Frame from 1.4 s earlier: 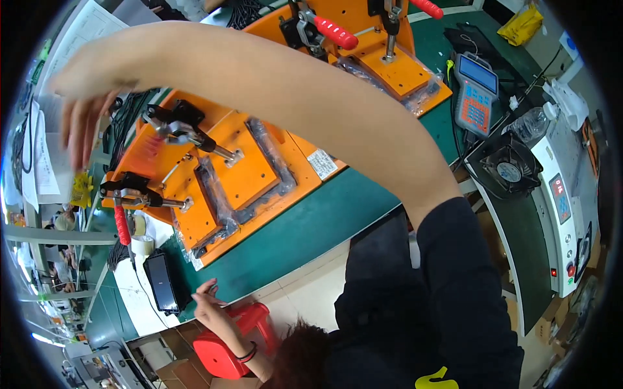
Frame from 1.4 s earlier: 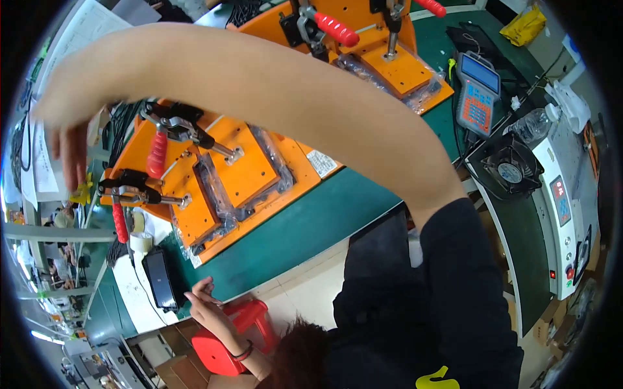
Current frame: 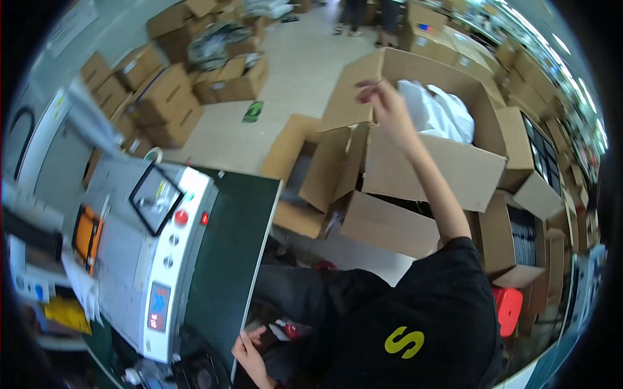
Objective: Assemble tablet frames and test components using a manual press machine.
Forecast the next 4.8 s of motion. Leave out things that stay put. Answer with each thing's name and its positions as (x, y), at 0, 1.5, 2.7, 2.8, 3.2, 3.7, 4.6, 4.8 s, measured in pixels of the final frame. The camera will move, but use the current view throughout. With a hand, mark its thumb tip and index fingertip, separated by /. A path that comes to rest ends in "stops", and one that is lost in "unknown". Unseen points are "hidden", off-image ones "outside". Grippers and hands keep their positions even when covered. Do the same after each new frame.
black rectangular tablet frame: hidden (371, 31) (215, 345) (213, 336) (220, 258) (218, 259) (229, 248) (160, 234)
black rectangular tablet frame: (87, 237) (87, 237) (87, 237) (87, 237) (87, 237) (87, 237) (111, 249) (74, 270)
left hand: (247, 332)/(258, 333) (244, 309)/(251, 294) (212, 386)/(185, 339) (213, 388)/(182, 330) (201, 334)/(193, 315) (86, 298)/(80, 305) (113, 225)/(84, 261) (68, 250)/(63, 254)
right hand: (369, 98)/(362, 97) (395, 54)/(393, 49) (274, 339)/(255, 338) (270, 330)/(252, 327) (267, 277)/(258, 273) (263, 268)/(257, 262) (275, 258)/(268, 252) (210, 251)/(197, 246)

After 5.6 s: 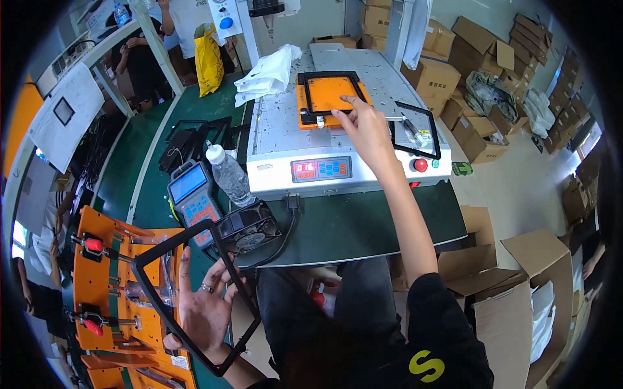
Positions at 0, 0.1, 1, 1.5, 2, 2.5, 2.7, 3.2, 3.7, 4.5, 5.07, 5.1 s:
black rectangular tablet frame: (333, 94) (324, 84) stops
black rectangular tablet frame: (197, 296) (197, 297) (381, 256) (417, 263) (355, 229) (331, 227) (335, 224) (324, 244) (346, 235) (314, 266) (283, 270) (287, 269)
black tablet back panel: hidden hidden hidden hidden hidden (429, 269) (434, 267) (441, 254) (473, 212) (347, 263) (394, 237) (394, 241)
left hand: (171, 338)/(187, 248) (173, 336)/(188, 250) (383, 281)/(344, 216) (332, 284)/(413, 288) (331, 278)/(365, 230) (330, 250)/(340, 226) (335, 248)/(343, 224) (325, 255)/(335, 239) (335, 259)/(353, 228) (335, 310)/(343, 262) (242, 324)/(322, 250) (246, 327)/(327, 254)
right hand: (340, 114)/(345, 103) (353, 135)/(357, 123) (419, 250)/(412, 186) (466, 252)/(400, 187) (459, 244)/(456, 247) (439, 272)/(442, 270) (440, 269)/(448, 266) (455, 250)/(457, 254) (499, 239)/(491, 239) (394, 313)/(387, 307) (430, 281)/(424, 276) (429, 281)/(423, 276)

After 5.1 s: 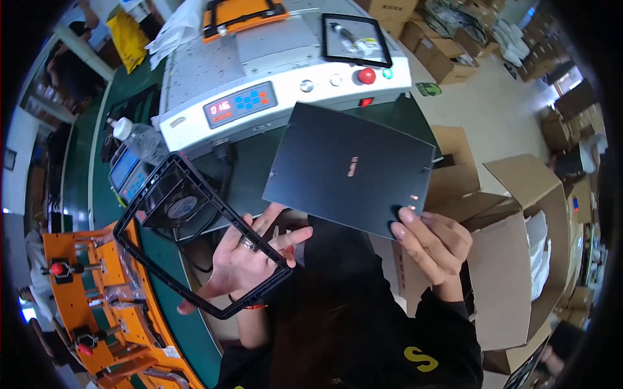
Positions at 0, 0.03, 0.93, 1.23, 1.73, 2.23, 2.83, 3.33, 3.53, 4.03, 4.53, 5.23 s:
black rectangular tablet frame: (202, 236) (207, 235) (253, 202) (252, 203) (236, 214) (250, 219) (247, 221) (250, 220) (249, 219) (245, 219) (219, 250) (210, 388)
black tablet back panel: (350, 169) (351, 174) (334, 186) (327, 180) (334, 184) (256, 221) (252, 223) (251, 221) (248, 220) (241, 220) (215, 252) outside
left hand: (182, 306)/(252, 200) (186, 309)/(259, 205) (259, 229)/(301, 183) (233, 267)/(296, 184) (253, 221)/(262, 182) (261, 262)/(278, 183) (250, 222)/(286, 180) (261, 227)/(288, 183) (261, 228)/(289, 182) (224, 285)/(269, 181) (210, 297)/(242, 207) outside/(179, 352)
right hand: (407, 224)/(396, 220) (405, 224)/(395, 219) (335, 227)/(396, 173) (329, 224)/(382, 174) (345, 259)/(371, 179) (305, 295)/(316, 205) (300, 292)/(313, 204) (298, 291)/(311, 204) (294, 289)/(308, 205) (285, 292)/(271, 252) (266, 308)/(230, 286) (250, 362)/(236, 361)

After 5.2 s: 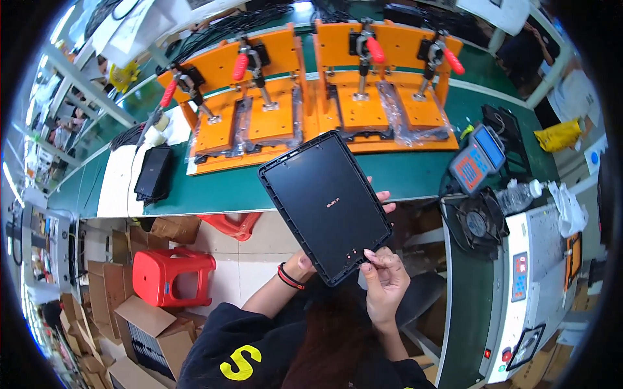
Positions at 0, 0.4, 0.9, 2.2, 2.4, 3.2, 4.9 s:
black rectangular tablet frame: (326, 207) (303, 168) (296, 165) (273, 180) (257, 180) (210, 155) (174, 151)
black tablet back panel: (326, 207) (321, 173) (314, 174) (288, 188) (269, 185) (217, 156) hidden
assembled black tablet cover: (214, 156) (214, 156) (214, 156) (207, 163) (172, 188) (148, 177) (148, 182)
red-handled toggle clamp lever: (168, 92) (168, 92) (179, 46) (164, 59) (164, 59) (164, 59) hidden
left hand: (301, 248)/(364, 179) (195, 123)/(188, 99) (178, 38)/(188, 31) (206, 175)/(207, 184) (166, 218)/(168, 222) (136, 201)/(140, 203) (190, 203)/(187, 198)
right hand: (359, 265)/(367, 254) (363, 221)/(370, 216) (352, 211)/(354, 206) (322, 213)/(323, 207) (293, 216)/(292, 209) (219, 172)/(219, 166) (156, 98)/(152, 81)

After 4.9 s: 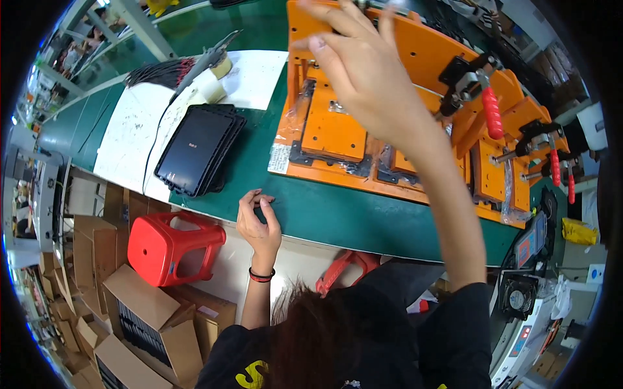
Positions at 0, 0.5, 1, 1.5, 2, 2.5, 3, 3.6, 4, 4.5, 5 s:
left hand: (262, 198)/(258, 190) (428, 232)/(426, 229) (472, 345)/(469, 344) (467, 351)/(464, 349) (453, 320)/(458, 322) (462, 340)/(463, 342) (462, 340)/(461, 337) (467, 346)/(463, 338) (465, 358)/(463, 349) (456, 386)/(451, 384) outside
right hand: (333, 34)/outside (371, 190)/(368, 166) outside outside (356, 385)/outside (352, 384)/outside outside (367, 385)/(357, 388) (362, 382)/(355, 388) outside outside

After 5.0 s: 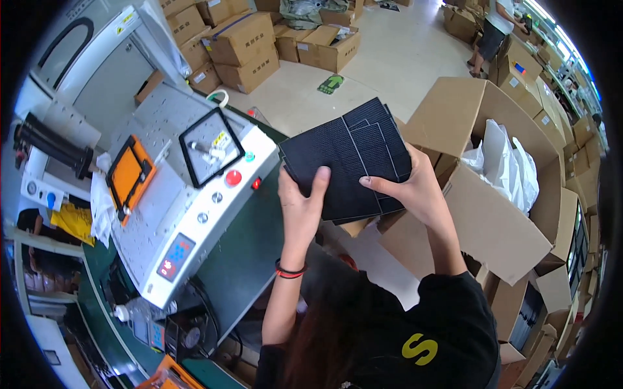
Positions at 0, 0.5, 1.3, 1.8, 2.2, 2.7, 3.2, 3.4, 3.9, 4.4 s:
stack of black back panels: (346, 162) (336, 334) (320, 334) (328, 331) (335, 329) (341, 336) (343, 349) (342, 341) (311, 219) (289, 202)
left hand: (322, 172)/(289, 154) (314, 318)/(309, 303) (300, 325)/(301, 285) (319, 322)/(319, 293) (307, 320)/(320, 297) (316, 327)/(337, 300) (345, 339)/(357, 308) (347, 336)/(365, 308) (261, 250)/(251, 220) (287, 213)/(254, 203)
right hand: (367, 181)/(372, 149) (345, 326)/(349, 300) (299, 321)/(293, 300) (303, 313)/(306, 280) (322, 305)/(318, 293) (332, 302)/(326, 299) (331, 332)/(330, 317) (342, 318)/(332, 300) (342, 196)/(333, 191) (364, 164)/(361, 171)

